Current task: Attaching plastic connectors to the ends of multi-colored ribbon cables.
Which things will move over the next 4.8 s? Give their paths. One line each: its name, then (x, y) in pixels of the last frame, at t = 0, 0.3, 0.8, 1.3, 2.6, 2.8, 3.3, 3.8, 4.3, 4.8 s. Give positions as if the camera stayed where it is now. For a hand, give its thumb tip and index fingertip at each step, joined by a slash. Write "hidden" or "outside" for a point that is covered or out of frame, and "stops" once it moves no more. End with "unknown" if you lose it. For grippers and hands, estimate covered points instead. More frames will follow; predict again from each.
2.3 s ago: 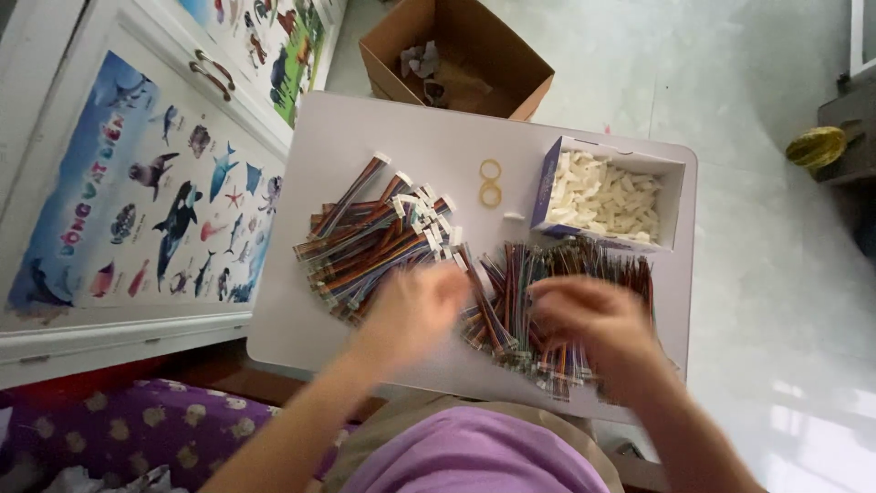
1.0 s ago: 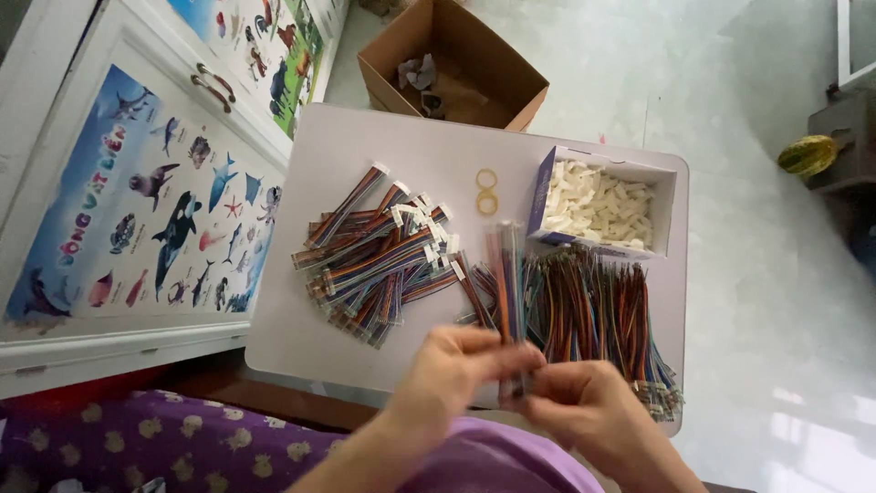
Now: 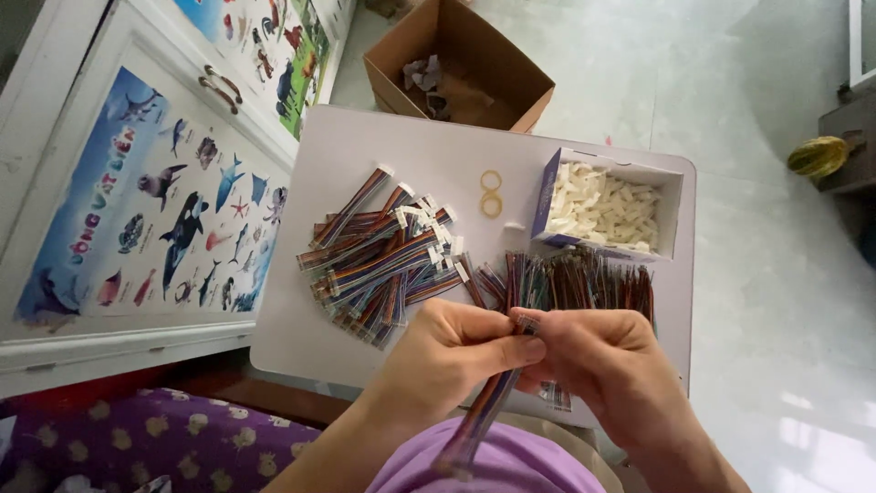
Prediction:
multi-colored ribbon cable: (489, 397) (486, 398) (447, 399) (440, 413) (440, 411) (441, 410) (436, 400) (443, 379) (459, 363) (466, 342)
white plastic connector: hidden hidden (537, 347) (524, 384) (529, 377) (525, 375) (521, 371) (510, 354) (509, 347) (504, 330)
left hand: (533, 346)/(544, 361) (531, 343)/(538, 369) (495, 346)/(506, 361) (500, 381)/(506, 399) (504, 386)/(505, 401) (506, 386)/(506, 403) (504, 382)/(503, 393) (503, 377)/(498, 387) (506, 372)/(503, 384) (495, 354)/(487, 359)
right hand: (567, 306)/(518, 322) (544, 311)/(521, 320) (542, 351)/(529, 290) (527, 381)/(514, 374) (549, 371)/(529, 364) (546, 369)/(526, 363) (535, 371)/(521, 368) (520, 370)/(510, 371) (516, 366)/(506, 360) (514, 339)/(505, 335)

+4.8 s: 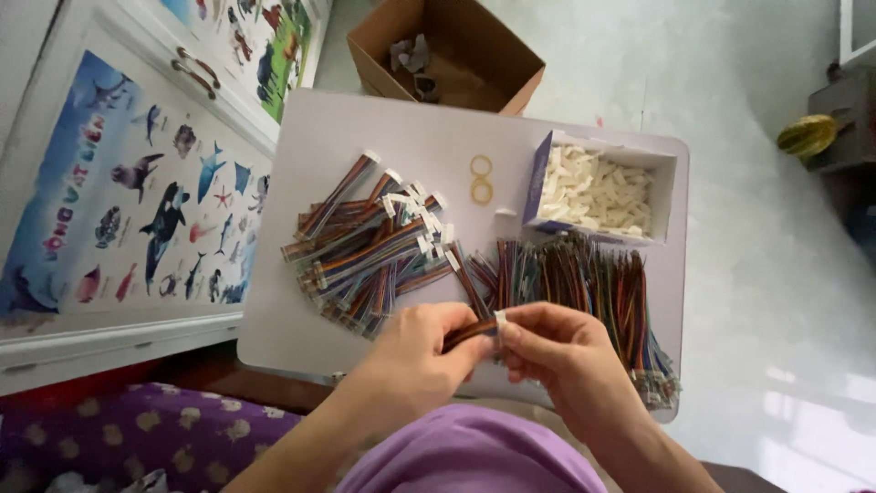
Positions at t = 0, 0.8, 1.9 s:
multi-colored ribbon cable: (461, 336) (464, 342) (477, 366)
white plastic connector: (500, 323) (495, 324) (489, 339)
right hand: (510, 331)/(501, 327) (508, 329)/(495, 326) (498, 340)/(494, 356)

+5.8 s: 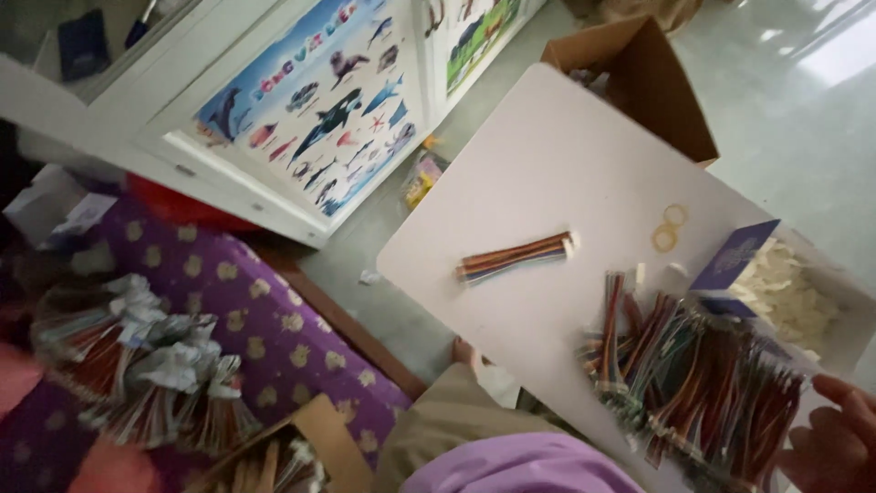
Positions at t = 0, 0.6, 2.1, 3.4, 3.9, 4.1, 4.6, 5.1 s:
pile of ribbon cables with bare ends: (691, 383) (691, 383) (731, 401) (750, 391) (848, 361) stops
ribbon cable with white connector: (517, 256) (487, 293) hidden hidden hidden hidden hidden hidden
handful of white plastic connectors: hidden hidden hidden hidden (727, 289) (745, 282) (776, 307) (699, 410)
left hand: outside/(283, 474) (476, 308)/(468, 296) (632, 393)/(614, 344) (605, 359)/(567, 346) (617, 379)/(600, 344) (657, 485)/(676, 448) (670, 480)/(678, 457) (639, 354)/(642, 354)
right hand: (866, 405)/(829, 384) (774, 424)/(732, 408) (722, 429)/(723, 429) (688, 285)/(718, 262) (725, 271)/(710, 286) (762, 262)/(739, 268) (793, 276)/(787, 279) (682, 365)/(654, 375)

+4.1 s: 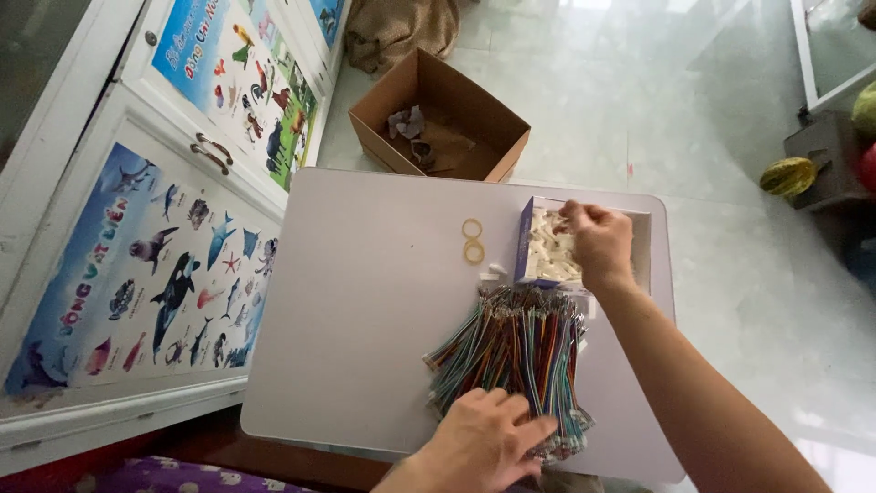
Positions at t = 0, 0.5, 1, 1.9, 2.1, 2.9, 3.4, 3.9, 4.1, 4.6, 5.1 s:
handful of white plastic connectors: (571, 226) (594, 241) (560, 372) hidden hidden (540, 420) (536, 426) (532, 435) (531, 440) (538, 426) (534, 426)
multi-colored ribbon cable: hidden hidden (474, 320) (453, 372) (451, 438) (450, 462) (444, 467) (442, 473) (438, 474) (437, 453) (435, 455)
left hand: (541, 469)/(547, 423) (543, 462)/(546, 433) (462, 365)/(472, 359) (429, 315)/(446, 317) (467, 359)/(485, 362) (486, 411)/(498, 420) (479, 421)/(490, 439) (479, 418)/(494, 438) (476, 418)/(492, 432) (466, 390)/(481, 394) (461, 389)/(476, 393)
right hand: (574, 204)/(562, 215) (596, 208)/(590, 215) (533, 337)/(516, 357) (498, 447)/(494, 462) (515, 435)/(500, 436) (504, 357)/(489, 388) (501, 368)/(487, 397) (474, 382)/(455, 402) (491, 371)/(454, 399) (509, 349)/(480, 377) (503, 358)/(501, 391)

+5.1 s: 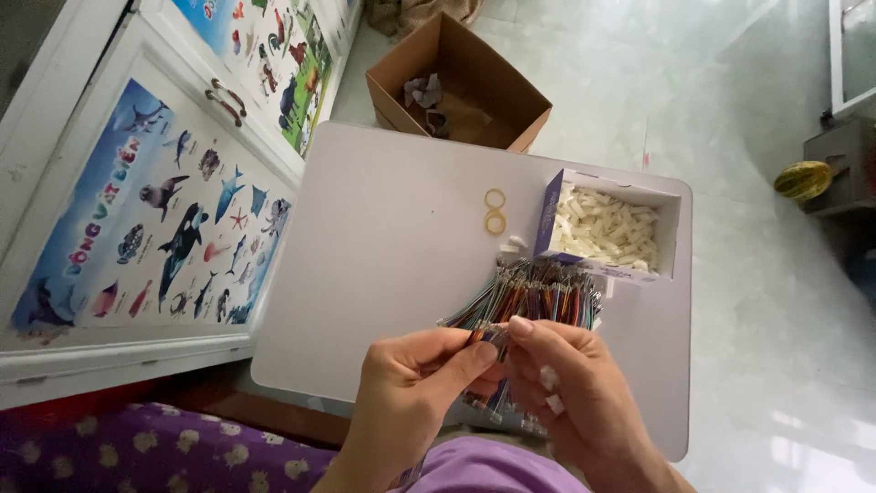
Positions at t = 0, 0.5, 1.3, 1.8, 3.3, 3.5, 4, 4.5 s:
handful of white plastic connectors: (550, 388) (535, 399) (540, 402) (544, 357) (554, 366) stops
multi-colored ribbon cable: (452, 404) (457, 416) (449, 413) (427, 394) (416, 418) (413, 417) (413, 414) (407, 407)
white plastic connector: hidden hidden hidden (516, 329) (505, 373) (505, 375) stops
left hand: (485, 343)/(498, 349) (496, 356)/(509, 371) (488, 352)/(506, 363) (462, 334)/(477, 349) (483, 389)/(484, 403) (482, 395)/(481, 409) (483, 388)/(481, 406) (476, 383)/(475, 397)
right hand: (526, 320)/(521, 352) (502, 325)/(478, 341) (519, 328)/(494, 352) (534, 321)/(516, 311) (517, 361)/(498, 361) stops

